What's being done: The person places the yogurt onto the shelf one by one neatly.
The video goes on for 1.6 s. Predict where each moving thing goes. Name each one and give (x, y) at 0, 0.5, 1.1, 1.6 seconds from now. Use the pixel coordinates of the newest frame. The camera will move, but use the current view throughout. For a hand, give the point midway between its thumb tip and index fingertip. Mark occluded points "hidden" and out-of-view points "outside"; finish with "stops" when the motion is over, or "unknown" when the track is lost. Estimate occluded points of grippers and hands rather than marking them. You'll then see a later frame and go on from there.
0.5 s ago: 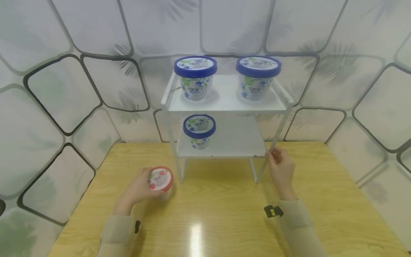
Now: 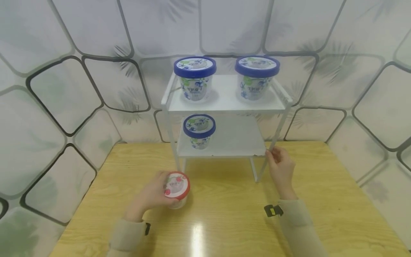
yogurt cup with red lid: (177, 188) (203, 178) (230, 150) (244, 137)
left hand: (176, 185) (204, 174) (229, 149) (242, 137)

